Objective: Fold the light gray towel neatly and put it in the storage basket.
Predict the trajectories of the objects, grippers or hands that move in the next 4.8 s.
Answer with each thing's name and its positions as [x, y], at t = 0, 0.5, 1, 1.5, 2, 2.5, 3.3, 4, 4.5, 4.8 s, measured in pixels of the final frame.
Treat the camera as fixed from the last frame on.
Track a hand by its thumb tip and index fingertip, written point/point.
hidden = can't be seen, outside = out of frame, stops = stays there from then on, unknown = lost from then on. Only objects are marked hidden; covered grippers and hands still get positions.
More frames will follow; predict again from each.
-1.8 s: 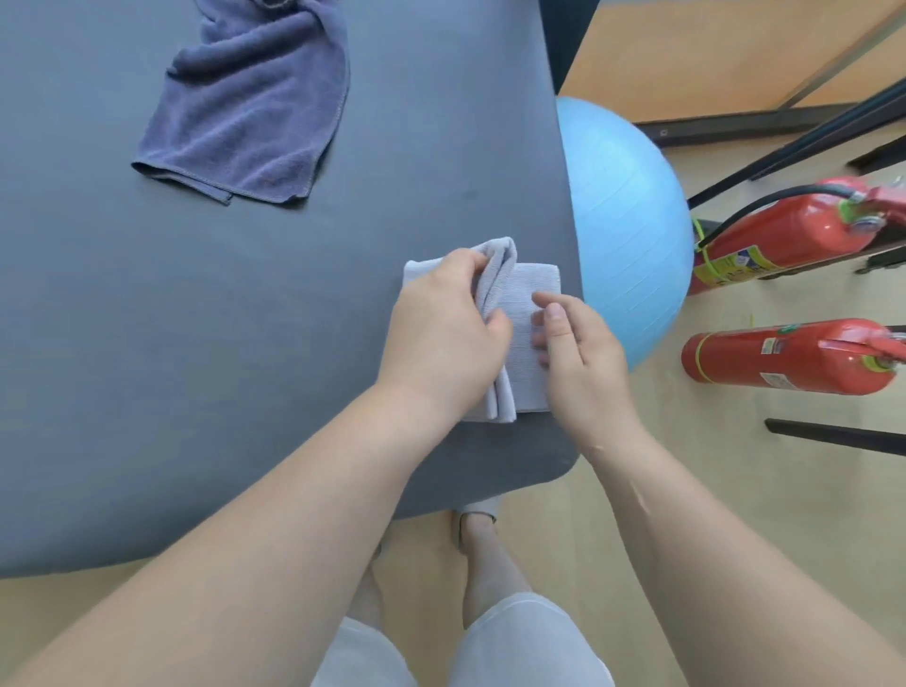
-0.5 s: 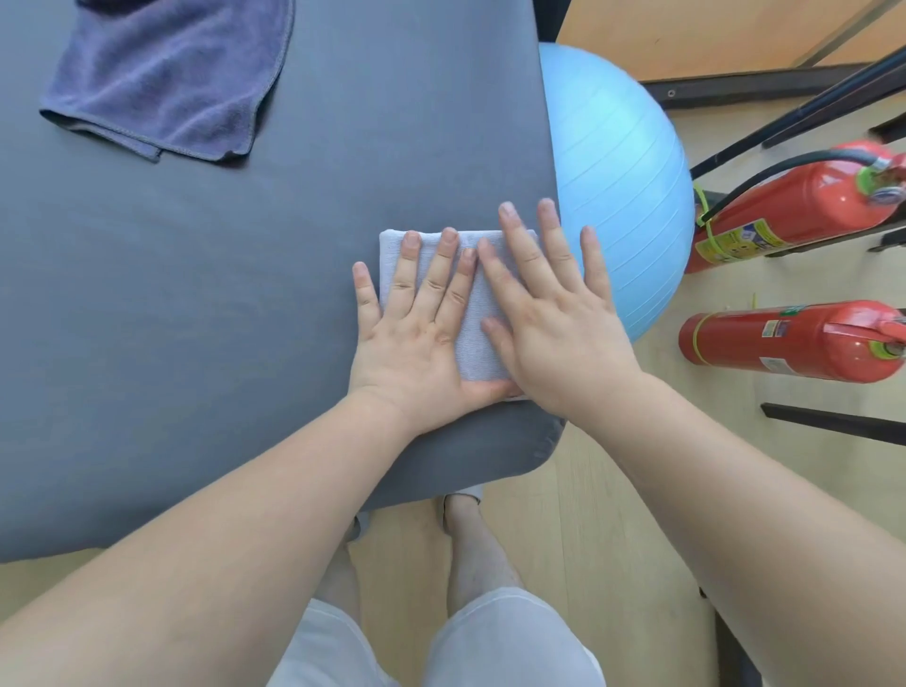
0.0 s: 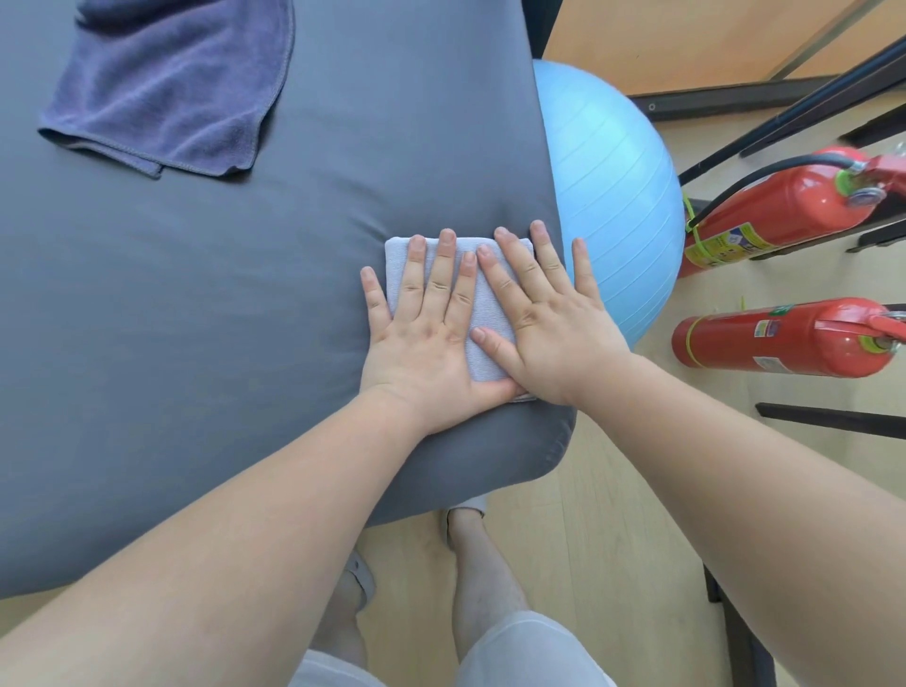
light gray towel: [470, 314] [351, 377] [347, 377] [352, 371] [336, 366] [339, 374] [360, 398] [338, 384] [245, 486] hidden
left hand: [535, 372]/[463, 249] [335, 392]/[297, 286] [346, 402]/[321, 279] [332, 374]/[305, 316] [306, 354]/[260, 340] [301, 405]/[286, 329] [340, 362]/[314, 286] [326, 409]/[310, 316] [185, 510]/[134, 418] unknown
right hand: [479, 323]/[490, 246] [382, 436]/[421, 384] [360, 384]/[392, 298] [367, 371]/[398, 320] [375, 357]/[385, 319] [387, 394]/[369, 333] [385, 485]/[375, 383] [356, 398]/[342, 319] [320, 475]/[262, 395] unknown

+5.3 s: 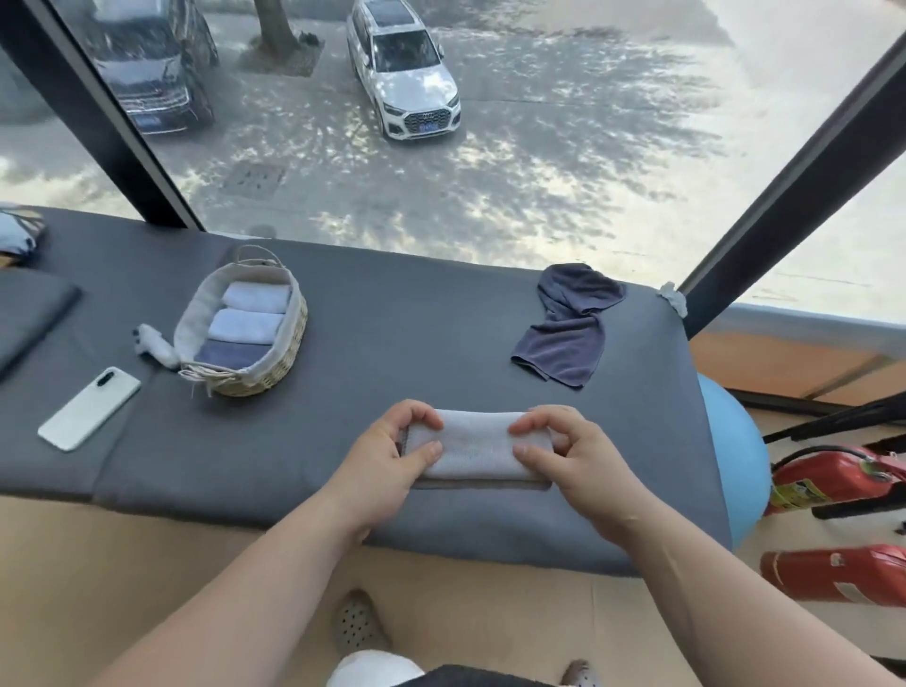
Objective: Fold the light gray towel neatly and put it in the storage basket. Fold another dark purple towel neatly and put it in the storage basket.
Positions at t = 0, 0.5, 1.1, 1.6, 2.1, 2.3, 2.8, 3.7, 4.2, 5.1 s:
light gray towel: [477, 448] [294, 389] [197, 337] [213, 335] [219, 345] [214, 339] [225, 350] stops
left hand: [438, 449]/[440, 437] [251, 390]/[259, 365] [164, 343]/[173, 321] [188, 336]/[202, 326] [180, 363]/[195, 360] [175, 356]/[205, 345] [191, 366]/[217, 358] [277, 357]/[287, 337] [491, 428]/[480, 399] [588, 376]/[569, 364]
right hand: [516, 448]/[512, 438] [329, 381]/[323, 376] [236, 337]/[221, 331] [237, 339]/[233, 333] [230, 359]/[252, 362] [221, 367]/[243, 351] [224, 402]/[252, 362] [358, 371]/[387, 353] [580, 448]/[604, 424] [621, 391]/[628, 380]

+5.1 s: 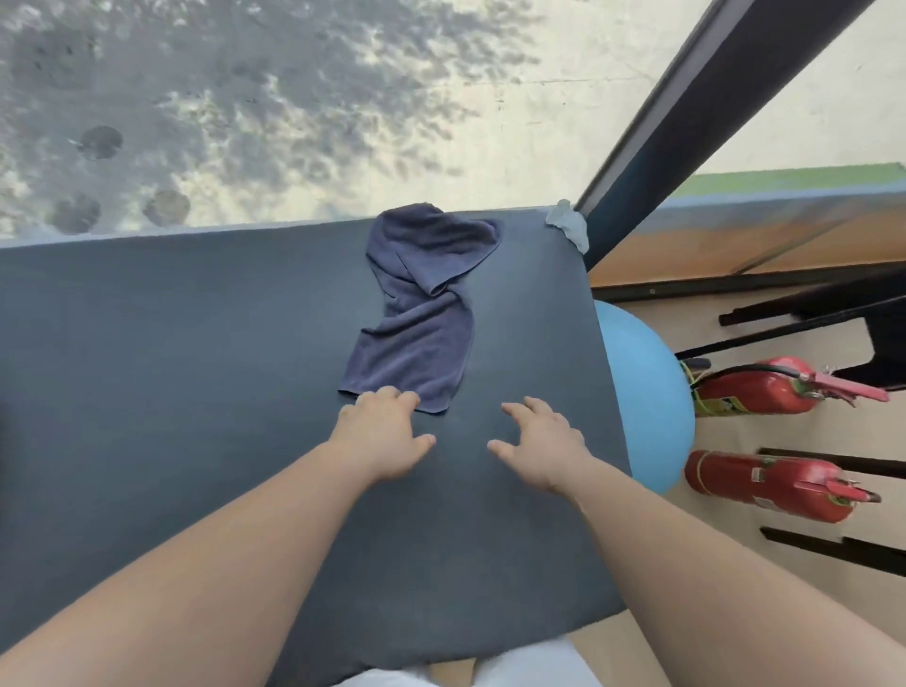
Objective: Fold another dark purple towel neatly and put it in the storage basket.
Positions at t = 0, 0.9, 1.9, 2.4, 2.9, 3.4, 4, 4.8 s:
dark purple towel: [420, 305] [460, 336] outside outside outside [398, 603] [385, 531] [393, 520]
left hand: [437, 436]/[416, 404] [479, 475]/[486, 457] outside outside outside [221, 550]/[229, 535] [290, 462]/[261, 436] [480, 497]/[459, 454]
right hand: [490, 440]/[506, 402] [495, 463]/[461, 419] outside outside outside [530, 530]/[518, 524] [474, 430]/[479, 398] [558, 445]/[553, 451]

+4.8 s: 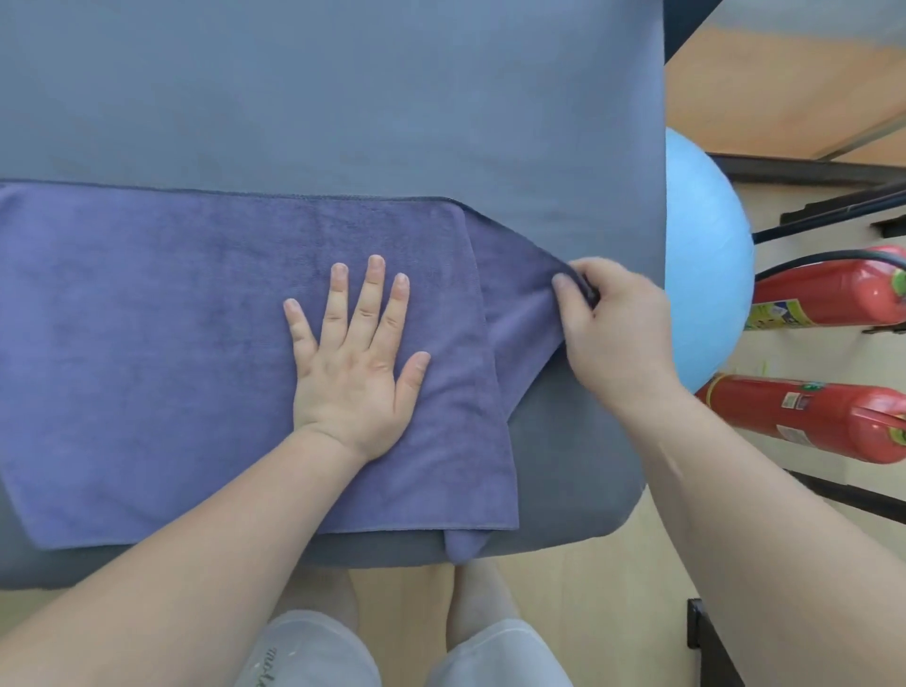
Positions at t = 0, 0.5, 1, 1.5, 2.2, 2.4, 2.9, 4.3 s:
dark purple towel: [269, 361] [297, 360] [304, 361] [293, 362] [338, 364] [341, 360] [353, 366] [293, 350]
left hand: [422, 349]/[396, 278] [525, 415]/[497, 382] [477, 461]/[500, 442] [475, 489]/[434, 448] [586, 493]/[586, 510] [592, 504]/[595, 509] [607, 497]/[599, 504] [74, 418]/[41, 427]
right hand: [564, 278]/[552, 290] [572, 216]/[597, 191] [563, 285]/[560, 241] [559, 298]/[554, 242] [630, 269]/[616, 223] [609, 293]/[603, 230] [585, 269]/[630, 201] [96, 380]/[101, 318]

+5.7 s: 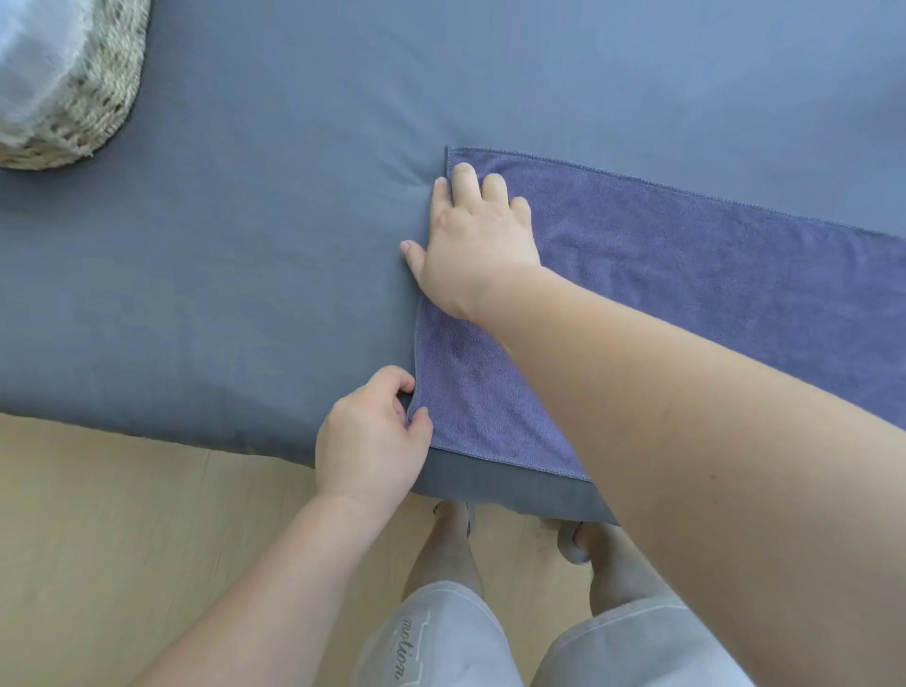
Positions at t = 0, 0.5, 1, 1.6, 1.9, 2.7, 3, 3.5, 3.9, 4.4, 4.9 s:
dark purple towel: [679, 319] [724, 345] [804, 368] [800, 368] [818, 371] [850, 378] outside [849, 377] [830, 369] [826, 375] [817, 367]
left hand: [418, 408]/[414, 401] [468, 415]/[479, 403] [692, 459]/[725, 459] [828, 480]/[830, 457] [840, 494]/[845, 470] outside outside outside [847, 401]/[812, 321] [851, 443]/[795, 312] [829, 300]/[781, 211]
right hand: [410, 238]/[450, 180] [480, 180]/[512, 149] [794, 206]/[742, 182] [896, 298]/[865, 268] [895, 298]/[862, 265] outside outside outside [850, 453]/[891, 389] [844, 333]/[882, 271] [868, 316]/outside

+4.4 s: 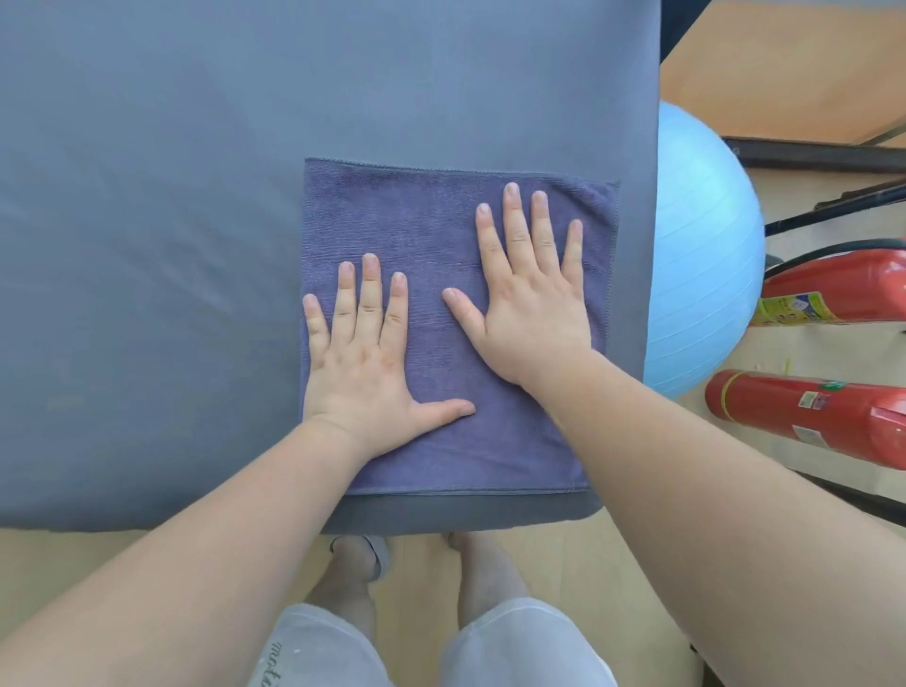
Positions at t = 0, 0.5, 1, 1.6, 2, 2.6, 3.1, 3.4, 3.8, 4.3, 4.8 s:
dark purple towel: [453, 333] [452, 326] [454, 328] [462, 285] [459, 331] [455, 365] [456, 371] [451, 379] [455, 368] [456, 368] [449, 371]
left hand: [473, 403]/[389, 272] [415, 254]/[353, 166] [369, 177]/[345, 143] [333, 103]/[340, 99] [304, 307]/[320, 294] [304, 423]/[318, 423] [311, 437]/[325, 435] [366, 417]/[356, 372] [415, 380]/[381, 302] [425, 387]/[361, 278] [329, 356]/[266, 304]
right hand: [450, 285]/[492, 209] [476, 262]/[519, 180] [540, 192]/[544, 158] [579, 141]/[573, 118] [589, 325]/[580, 317] [599, 437]/[583, 432] [601, 453]/[585, 443] [510, 413]/[526, 394] [439, 368]/[479, 298] [500, 371]/[575, 301] [407, 386]/[470, 305]

